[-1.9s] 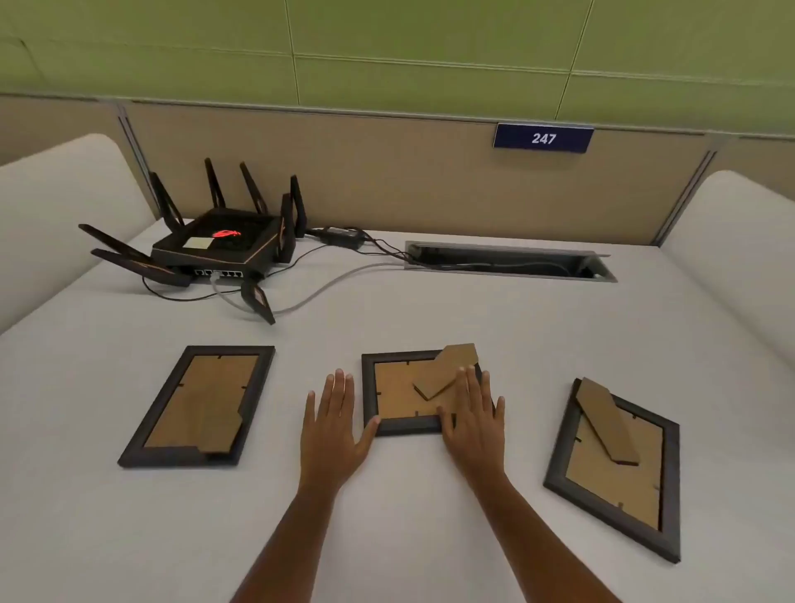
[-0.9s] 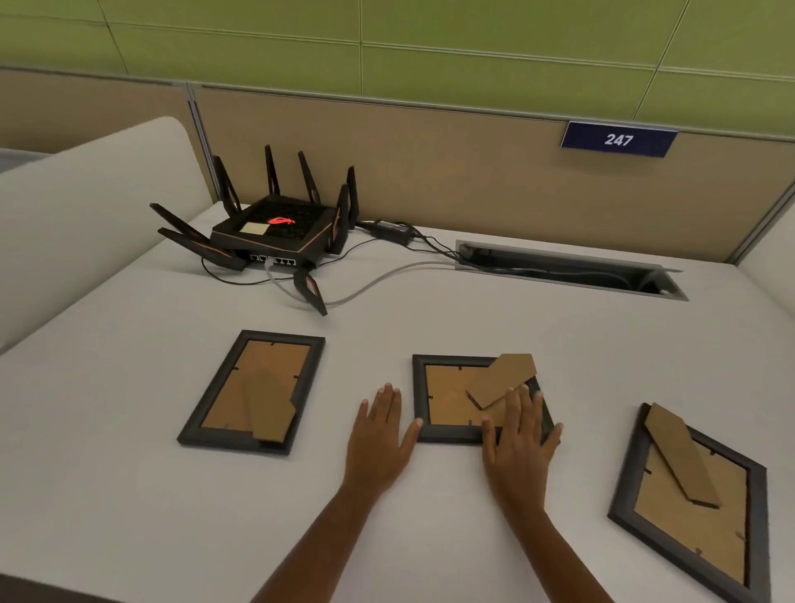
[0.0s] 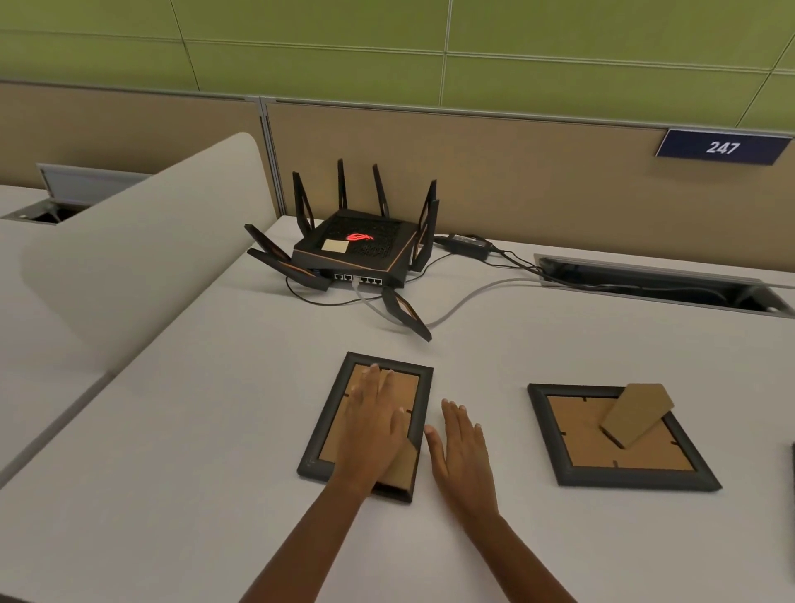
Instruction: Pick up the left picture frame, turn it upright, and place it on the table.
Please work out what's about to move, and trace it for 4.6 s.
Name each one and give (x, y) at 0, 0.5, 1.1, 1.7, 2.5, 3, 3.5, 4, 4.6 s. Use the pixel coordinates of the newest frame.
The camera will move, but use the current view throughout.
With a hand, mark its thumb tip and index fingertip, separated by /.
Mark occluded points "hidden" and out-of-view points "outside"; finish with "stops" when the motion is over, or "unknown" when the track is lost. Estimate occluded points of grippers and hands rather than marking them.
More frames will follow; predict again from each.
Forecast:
picture frame with Happy Birthday print: (369, 424) (369, 424) (378, 422) (375, 416) (383, 392) (389, 369) (397, 350) (432, 362) (415, 348)
left hand: (400, 401)/(390, 363) (349, 401)/(341, 373) (339, 391)/(332, 369) (345, 386)/(348, 393) (346, 363)/(354, 368) (370, 345)/(370, 342) (383, 319)/(385, 325) (387, 360)/(395, 354) (372, 333)/(379, 325)
right hand: (435, 436)/(448, 396) (426, 427)/(428, 403) (426, 428)/(427, 402) (428, 426)/(430, 400) (429, 391)/(435, 373) (359, 410)/(386, 353) (407, 386)/(412, 351) (468, 372)/(473, 364) (462, 386)/(457, 367)

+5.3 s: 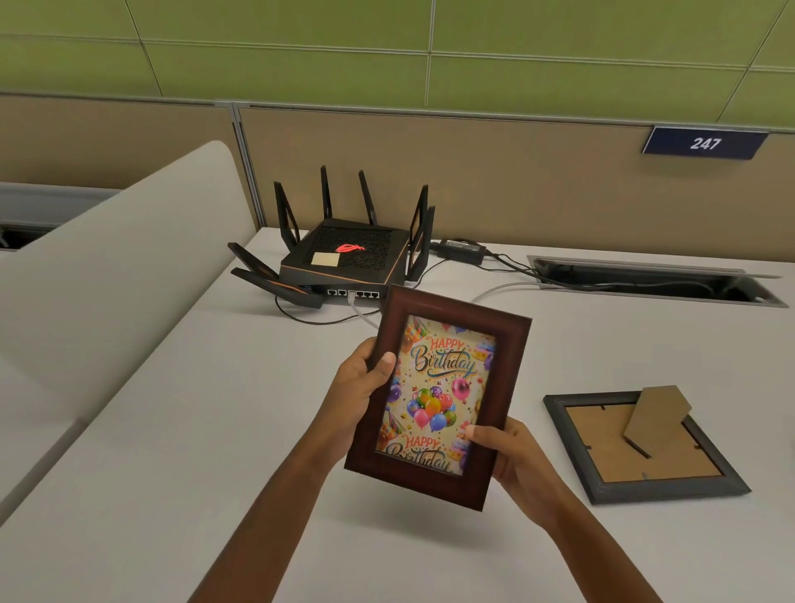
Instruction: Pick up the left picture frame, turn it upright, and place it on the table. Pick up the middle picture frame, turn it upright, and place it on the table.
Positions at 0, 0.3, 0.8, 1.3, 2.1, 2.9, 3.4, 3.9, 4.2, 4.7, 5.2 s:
picture frame with Happy Birthday print: (439, 395) (451, 397) (474, 400) (483, 390) stops
picture frame with pastel flower print: (643, 444) (643, 444) (643, 444) (643, 444) (643, 444) (643, 444) (644, 444) (671, 438) (710, 417) (754, 413) (738, 421)
left hand: (393, 348)/(404, 345) (402, 360)/(413, 353) (428, 372)/(436, 359) (439, 367)/(443, 353) (483, 403)/(475, 356) (606, 446)/(570, 410) (575, 419)/(557, 405) (615, 420)/(599, 409) (695, 386)/(671, 380) (656, 400)/(629, 388) (662, 408)/(655, 421)
right hand: (465, 434)/(448, 408) (472, 432)/(467, 407) (493, 430)/(490, 408) (504, 408)/(498, 391) (544, 407)/(541, 387) (663, 446)/(667, 416) (675, 455)/(677, 420) (704, 481)/(693, 430) (732, 462)/(727, 425) (771, 429)/(780, 408) (769, 427)/(741, 406)

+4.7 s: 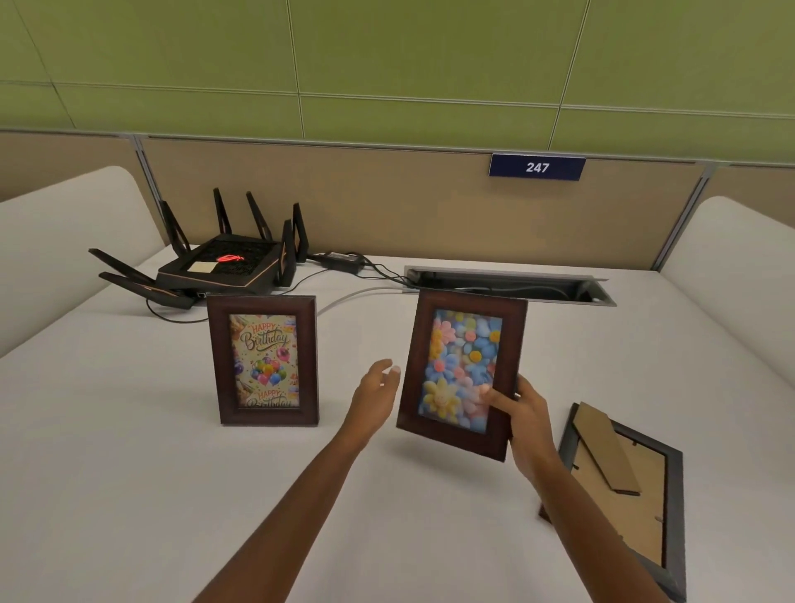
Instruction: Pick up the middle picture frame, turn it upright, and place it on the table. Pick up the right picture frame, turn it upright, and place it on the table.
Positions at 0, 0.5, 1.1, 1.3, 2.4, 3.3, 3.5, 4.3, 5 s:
picture frame with pastel flower print: (461, 372) (446, 379) (438, 374) (439, 370) (424, 365) stops
picture frame with donut print: (620, 492) (620, 492) (620, 492) (620, 492) (620, 492) (620, 492) (620, 492) (620, 492) (600, 494)
left hand: (395, 366)/(394, 360) (396, 372)/(404, 386) (384, 372)/(399, 380) (383, 370)/(400, 376) (375, 373)/(379, 368) (390, 397)/(371, 378) (386, 407)/(361, 385) (498, 455)/(488, 422) (568, 456)/(554, 460)
right hand: (482, 387)/(488, 369) (474, 383)/(468, 370) (471, 387)/(454, 378) (464, 392)/(449, 383) (438, 391)/(431, 374) (437, 401)/(438, 376) (441, 406)/(449, 381) (523, 431)/(546, 409) (656, 477)/(674, 452)

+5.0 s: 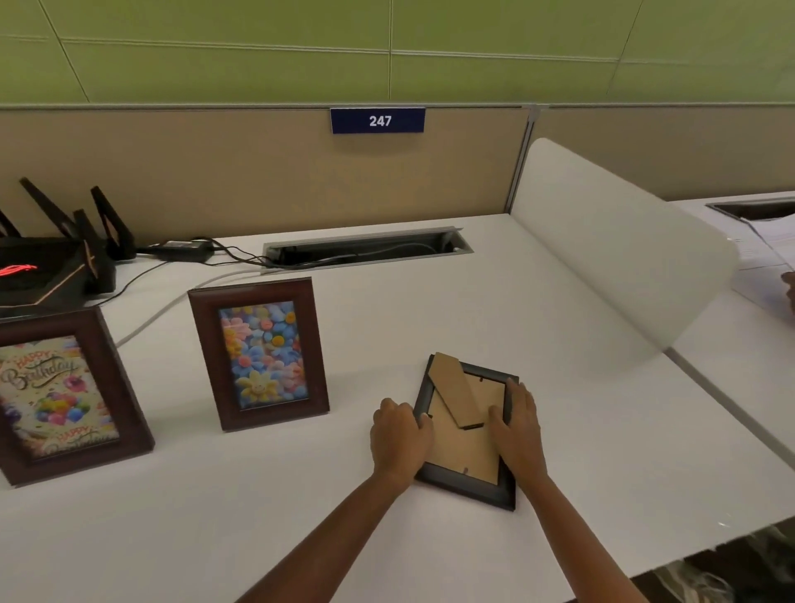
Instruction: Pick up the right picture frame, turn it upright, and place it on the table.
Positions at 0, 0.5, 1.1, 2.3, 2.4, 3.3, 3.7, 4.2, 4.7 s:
picture frame with donut print: (465, 429) (465, 418) (456, 363) (464, 337) (460, 336) (451, 333) stops
left hand: (420, 409)/(411, 415) (429, 401)/(431, 407) (417, 361)/(418, 366) (407, 323)/(442, 339) (401, 323)/(440, 338) (399, 319)/(431, 326) (400, 321)/(432, 326) (394, 331)/(406, 323) (407, 329)/(403, 292)
right hand: (495, 407)/(509, 380) (510, 406)/(511, 372) (492, 381)/(487, 351) (495, 323)/(485, 323) (490, 323)/(480, 322) (477, 320)/(471, 314) (476, 321)/(470, 316) (499, 309)/(511, 287) (450, 299)/(458, 273)

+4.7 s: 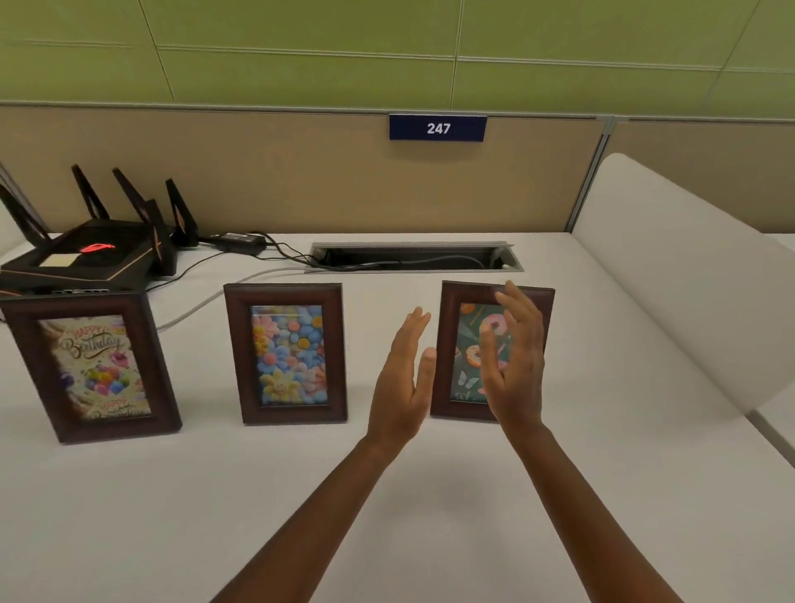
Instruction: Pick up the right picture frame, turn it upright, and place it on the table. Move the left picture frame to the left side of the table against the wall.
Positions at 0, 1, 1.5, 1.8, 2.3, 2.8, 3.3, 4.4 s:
picture frame with Happy Birthday print: (96, 367) (96, 367) (96, 367) (120, 367) (33, 336) outside outside outside
left hand: (434, 350)/(434, 311) (50, 359)/(12, 327) (50, 401)/(58, 381) (60, 410)/(75, 397) outside outside outside outside
right hand: (485, 325)/(497, 297) (139, 383)/(156, 334) (159, 403)/(196, 368) (164, 407)/(184, 381) (94, 372)/(107, 348) outside outside outside/(4, 336)

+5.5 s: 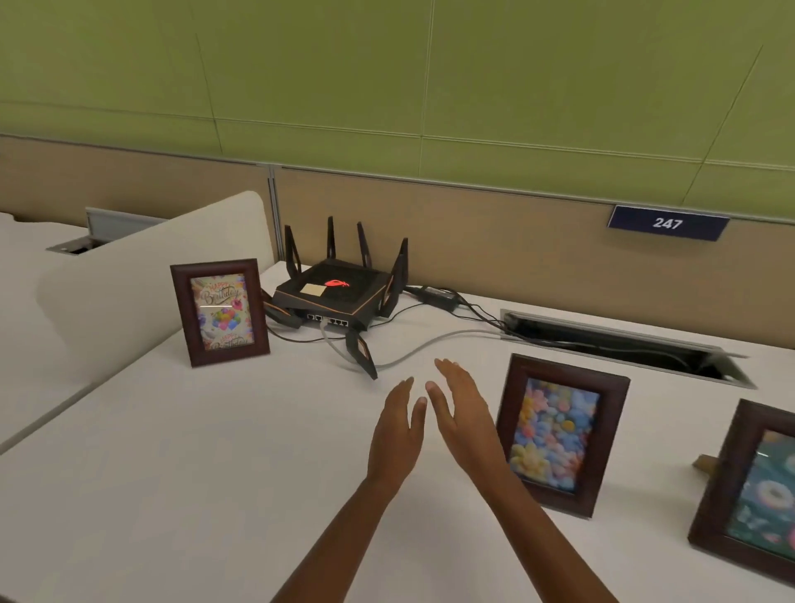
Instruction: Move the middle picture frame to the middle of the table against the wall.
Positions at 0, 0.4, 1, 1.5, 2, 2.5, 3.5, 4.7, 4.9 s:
picture frame with pastel flower print: (555, 434) (555, 434) (538, 431) (548, 412) (550, 340) (544, 329) (550, 333) (567, 341) (567, 341)
left hand: (424, 398)/(412, 375) (495, 418)/(478, 393) (491, 458)/(485, 448) (500, 433)/(494, 427) (509, 361)/(505, 357) (506, 350)/(501, 348) (504, 376)/(491, 361) (629, 477)/(597, 446) (684, 495)/(652, 458)
right hand: (429, 384)/(435, 356) (593, 389)/(606, 359) (589, 471)/(584, 454) (590, 454)/(586, 442) (582, 366)/(581, 360) (569, 354)/(571, 349) (564, 380)/(573, 372) (673, 494)/(667, 462) (766, 501)/(766, 468)

